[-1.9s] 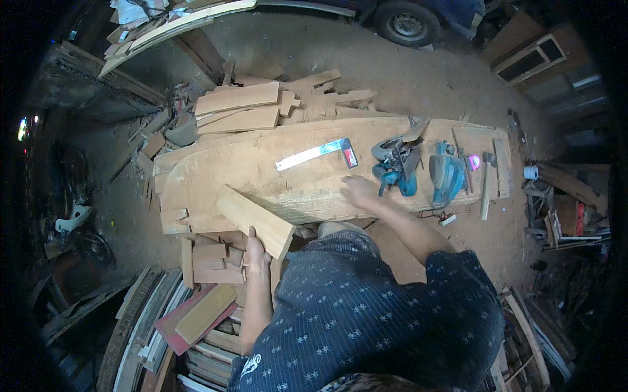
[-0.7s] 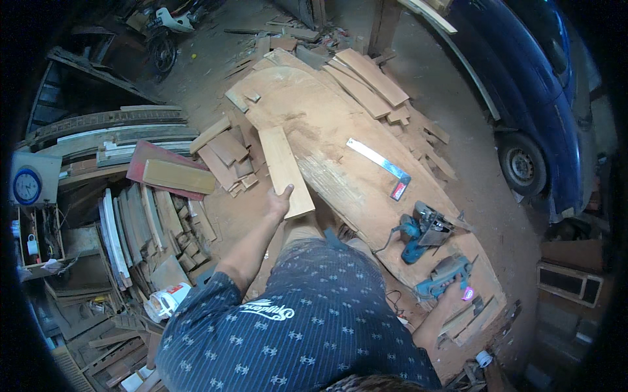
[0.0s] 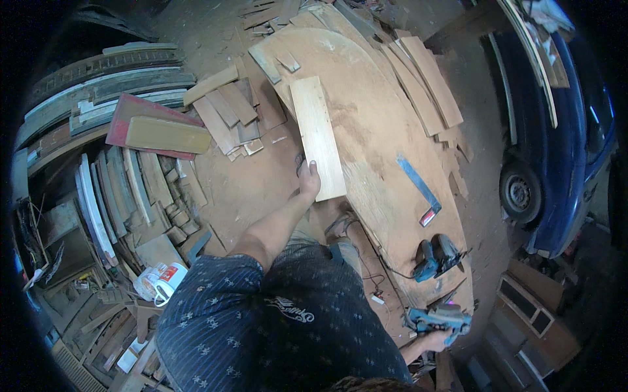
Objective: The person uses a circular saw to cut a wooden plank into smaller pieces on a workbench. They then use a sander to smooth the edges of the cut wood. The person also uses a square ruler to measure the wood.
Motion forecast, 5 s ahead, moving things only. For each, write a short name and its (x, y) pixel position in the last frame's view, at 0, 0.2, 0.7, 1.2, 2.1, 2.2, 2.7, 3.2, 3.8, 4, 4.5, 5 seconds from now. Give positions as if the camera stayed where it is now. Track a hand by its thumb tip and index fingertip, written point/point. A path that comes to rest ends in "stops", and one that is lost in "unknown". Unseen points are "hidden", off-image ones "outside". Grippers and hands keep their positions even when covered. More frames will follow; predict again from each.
light wooden plank: (319, 137) (322, 125) (323, 102) (323, 102) (323, 102) (323, 102) (323, 102) (323, 102) (323, 102) (343, 144) (352, 168) (333, 123)
blue electric planer: (439, 320) (470, 317) (378, 202) (348, 144) (352, 141) (362, 166) (351, 136) (319, 66) (359, 163) (364, 185) (375, 249) (389, 240)
left hand: (311, 162)/(308, 157) (321, 152)/(319, 149) (316, 154)/(304, 143) (335, 180)/(330, 179) (332, 175)/(330, 175) (327, 177)/(325, 177) (342, 174)/(336, 171) (341, 175)/(335, 171) (322, 129)/(323, 120) (341, 126)/(350, 118) (344, 173)/(371, 167) (334, 140)/(312, 123)
right hand: (452, 327)/(448, 325) (478, 338)/(474, 329) (401, 213)/(390, 220) (356, 144)/(355, 152) (364, 141)/(360, 152) (376, 170)/(371, 179) (365, 132)/(359, 145) (324, 44)/(324, 56) (367, 171)/(363, 174) (371, 199)/(369, 197) (386, 263)/(379, 264) (403, 263)/(392, 264)

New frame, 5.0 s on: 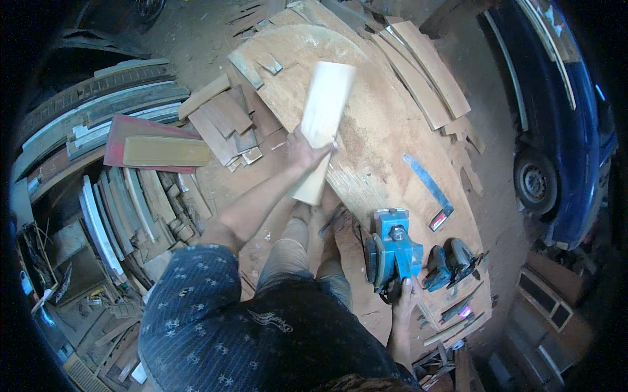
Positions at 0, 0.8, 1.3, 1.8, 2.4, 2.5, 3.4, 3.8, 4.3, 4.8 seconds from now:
light wooden plank: (322, 127) (320, 119) (257, 86) stops
blue electric planer: (394, 253) (382, 233) (351, 180) (334, 147) (276, 66) (270, 59) (361, 200) (305, 109) (289, 71) (366, 193)
left hand: (327, 145)/(302, 128) (324, 128)/(314, 120) (347, 165)/(340, 146) (327, 132)/(332, 112) (354, 206)/(359, 188) (353, 205)/(358, 188) (328, 216)/(327, 214) (352, 210)/(351, 204) (356, 205)/(359, 191) (317, 208)/(319, 203)
right hand: (410, 279)/(398, 279) (391, 252)/(389, 247) (358, 199)/(359, 193) (344, 159)/(347, 158) (293, 58)/(303, 67) (285, 50)/(296, 59) (366, 219)/(368, 213) (318, 106)/(326, 108) (307, 58)/(313, 72) (377, 208)/(376, 207)

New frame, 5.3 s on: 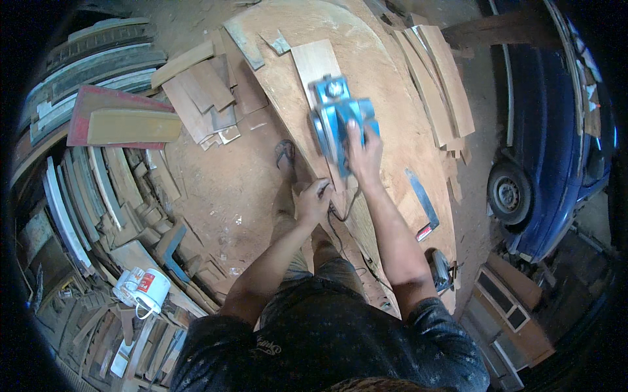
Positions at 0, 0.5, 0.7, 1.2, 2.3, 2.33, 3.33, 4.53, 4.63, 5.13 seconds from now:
light wooden plank: (316, 67) (316, 67) (316, 67) (316, 67) (305, 105) (307, 104) (354, 33) (365, 130) (362, 132) (309, 59)
blue electric planer: (342, 122) (312, 42) (328, 76) (364, 180) (392, 224) (392, 224) (391, 246) stops
left hand: (330, 188)/(327, 183) (334, 178)/(330, 177) (334, 177)/(329, 178) (320, 169)/(318, 167) (297, 143)/(308, 138) (296, 138)/(309, 133) (328, 194)/(304, 151) (363, 302)/(424, 291) (356, 304)/(412, 294) (247, 175)/(218, 86)
right hand: (350, 125)/(350, 129) (321, 21)/(324, 37) (339, 62)/(338, 74) (369, 189)/(367, 183) (405, 222)/(399, 221) (406, 222)/(400, 221) (361, 133)/(366, 85) (363, 136)/(367, 101) (360, 135)/(364, 101) (350, 144)/(354, 115)

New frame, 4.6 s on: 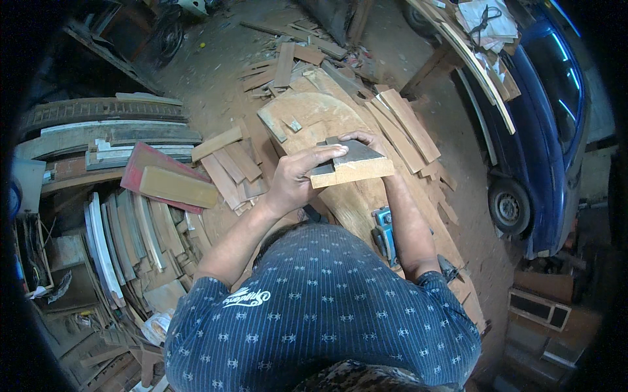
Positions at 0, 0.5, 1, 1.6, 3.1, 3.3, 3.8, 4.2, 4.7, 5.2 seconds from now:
light wooden plank: (348, 163) (311, 128) (331, 176) (328, 159) (334, 168) (333, 162) (336, 173) (321, 141) (332, 167) (319, 141)
blue electric planer: (385, 235) (385, 235) (385, 235) (390, 230) (313, 125) (313, 117) (319, 128) (344, 161) (364, 209) (330, 156)
left hand: (338, 174)/(344, 150) (305, 135)/(298, 121) (322, 173)/(321, 181) (317, 159)/(319, 160) (322, 164)/(318, 158) (324, 165)/(320, 159) (321, 164)/(317, 158) (318, 142)/(304, 140) (327, 132)/(318, 116) (320, 118)/(317, 115)
right hand: (343, 156)/(341, 140) (339, 161)/(339, 149) (363, 197)/(371, 191) (394, 244)/(398, 241) (331, 109)/(329, 124) (328, 95)/(324, 102) (334, 112)/(331, 125) (358, 162)/(354, 176) (376, 220)/(373, 227) (344, 160)/(344, 173)

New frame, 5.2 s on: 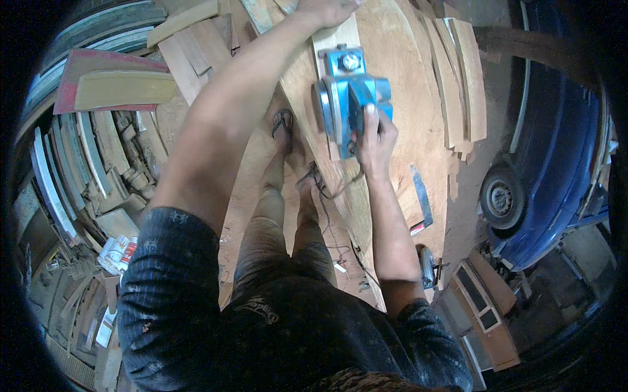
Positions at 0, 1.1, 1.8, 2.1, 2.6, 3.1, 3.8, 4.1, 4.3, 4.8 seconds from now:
light wooden plank: (334, 41) (343, 30) outside (341, 25) (380, 82) (345, 106) (335, 83) (322, 57) (307, 26) (307, 26)
blue electric planer: (351, 101) outside (342, 33) (354, 100) (381, 243) (380, 231) (359, 158) (352, 119) (349, 102) (341, 69)
left hand: (350, 11)/(346, 5) (359, 117)/(352, 86) (352, 99)/(347, 99) outside (344, 79)/(391, 58) (326, 92)/(357, 82) (310, 24)/(300, 2) (305, 25)/(300, 4) (297, 51)/(280, 34) (335, 156)/(320, 133)
right hand: (370, 106)/(360, 122) outside (354, 20)/(348, 38) (367, 102)/(355, 115) (397, 256)/(385, 261) (392, 251)/(383, 246) (366, 183)/(364, 176) (363, 134)/(358, 134) (363, 112)/(356, 117) (353, 72)/(347, 84)

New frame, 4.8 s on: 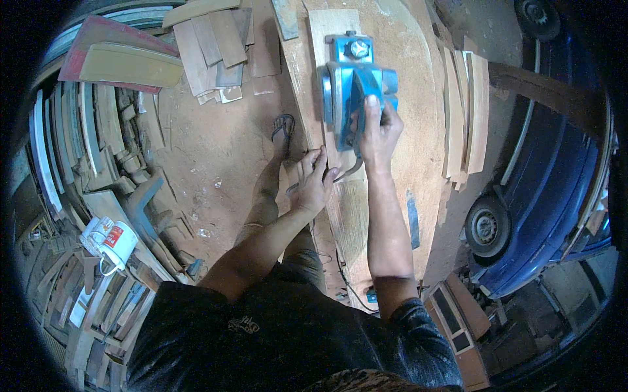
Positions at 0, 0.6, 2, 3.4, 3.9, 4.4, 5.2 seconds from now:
light wooden plank: (332, 29) (332, 29) (354, 166) (353, 157) (347, 142) (319, 114) (319, 44)
blue electric planer: (357, 90) (341, 26) (415, 351) (383, 296) (393, 303) (397, 310) (389, 299)
left hand: (335, 172)/(323, 147) (330, 166)/(322, 148) (335, 210)/(335, 201) (356, 170)/(371, 168) (369, 146)/(352, 121) (337, 213)/(294, 161) (320, 311)/(253, 234)
right hand: (370, 97)/(360, 105) outside/(360, 12) (426, 365)/(418, 358) (399, 306)/(388, 305) (414, 313)/(398, 313) (423, 315)/(408, 310) (412, 303)/(396, 301)

